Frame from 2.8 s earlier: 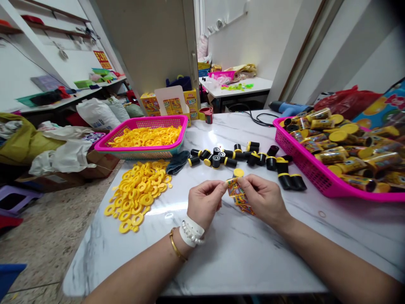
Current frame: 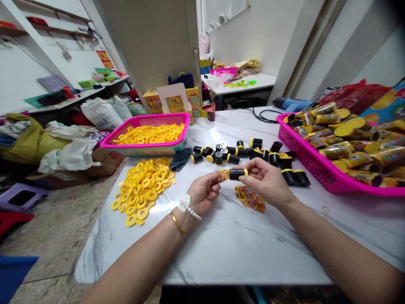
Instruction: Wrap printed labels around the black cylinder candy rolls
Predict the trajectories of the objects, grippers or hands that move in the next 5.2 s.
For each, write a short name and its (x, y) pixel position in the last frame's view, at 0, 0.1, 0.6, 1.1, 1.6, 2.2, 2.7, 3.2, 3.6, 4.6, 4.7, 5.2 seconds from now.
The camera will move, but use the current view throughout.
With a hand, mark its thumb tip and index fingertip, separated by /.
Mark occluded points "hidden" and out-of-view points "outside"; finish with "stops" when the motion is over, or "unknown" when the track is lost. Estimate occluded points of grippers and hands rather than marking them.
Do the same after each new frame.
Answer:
yellow printed label sleeve: (223, 176) (223, 178) (226, 179) (226, 179) (226, 178) (228, 177) (220, 175) (226, 182) (224, 182) (226, 186) (228, 190) (231, 189)
black candy roll with yellow cap: (238, 174) (235, 179) (239, 176) (238, 179) (239, 179) (234, 179) (230, 179) (228, 182) (228, 181) (228, 185) (231, 190) (234, 189)
left hand: (220, 173)/(220, 175) (222, 175)/(222, 175) (224, 176)/(226, 175) (222, 176)/(223, 177) (221, 174)/(222, 176) (224, 173)/(226, 175) (232, 184)/(228, 180) (227, 177)/(230, 179) (234, 186)/(234, 177) (226, 176)/(227, 187) (226, 176)/(230, 188) (231, 176)/(236, 192)
right hand: (239, 177)/(243, 172) (237, 183)/(242, 176) (239, 181)/(248, 175) (238, 185)/(247, 177) (239, 185)/(245, 177) (241, 180)/(238, 174) (239, 186)/(230, 172) (237, 188)/(229, 179) (235, 188)/(234, 179) (234, 192)/(229, 178) (236, 194)/(234, 187) (238, 190)/(236, 184)

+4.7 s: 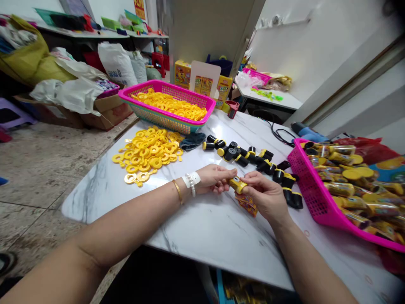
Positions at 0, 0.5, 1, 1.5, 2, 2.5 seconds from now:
yellow printed label sleeve: (236, 183) (239, 184) (264, 296) hidden hidden hidden
black candy roll with yellow cap: (238, 185) (240, 185) (271, 296) hidden hidden hidden
left hand: (242, 170)/(236, 183) (244, 172)/(241, 188) (251, 186)/(243, 184) (245, 193)/(238, 192) (247, 191)/(239, 190) (253, 189)/(240, 190)
right hand: (242, 190)/(242, 182) (246, 186)/(246, 181) (276, 300)/(262, 286) outside unknown

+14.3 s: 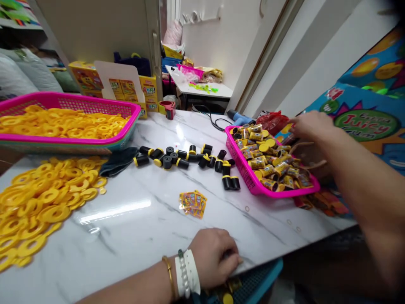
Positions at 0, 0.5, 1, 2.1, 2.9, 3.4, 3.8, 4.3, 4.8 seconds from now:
yellow printed label sleeve: hidden hidden hidden (177, 245) (139, 195) (151, 190) (144, 197) stops
black candy roll with yellow cap: (227, 182) (221, 182) (215, 182) (200, 181) stops
left hand: (241, 263)/(237, 264) (230, 244)/(228, 250) (186, 196)/(184, 196) (165, 219)/(163, 220) (137, 192)/(135, 185) (129, 192)/(139, 195) (137, 193)/(140, 199) (140, 195)/(140, 199) (134, 191)/(136, 192)
right hand: (283, 124)/(288, 127) (220, 187)/(218, 186) (210, 185)/(213, 179) (181, 237)/(178, 237) (132, 186)/(143, 194) (150, 181)/(155, 194) (148, 188)/(153, 201) (146, 191)/(149, 200) (143, 193)/(145, 193)

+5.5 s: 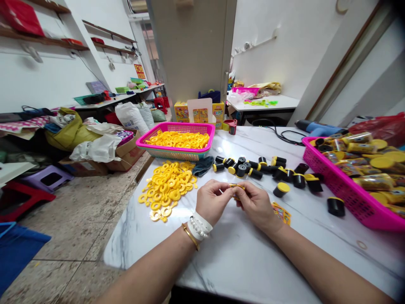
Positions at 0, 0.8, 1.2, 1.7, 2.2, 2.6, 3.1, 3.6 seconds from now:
yellow printed label sleeve: (237, 188) (234, 189) (227, 184) (229, 186) stops
black candy roll with yellow cap: (281, 189) (281, 189) (281, 189) (243, 183) (242, 186) (243, 188) (235, 189) (231, 187)
left hand: (235, 188)/(233, 189) (235, 186)/(231, 186) (228, 180)/(224, 185) (227, 184)/(229, 183) (226, 183)/(227, 184) (230, 180)/(229, 187) (238, 193)/(235, 186) (237, 191)/(238, 182)
right hand: (235, 188)/(232, 190) (232, 192)/(237, 200) (285, 191)/(281, 185) (245, 187)/(243, 180) (242, 191)/(242, 183) (241, 193)/(244, 185) (239, 196)/(233, 180) (237, 194)/(238, 186)

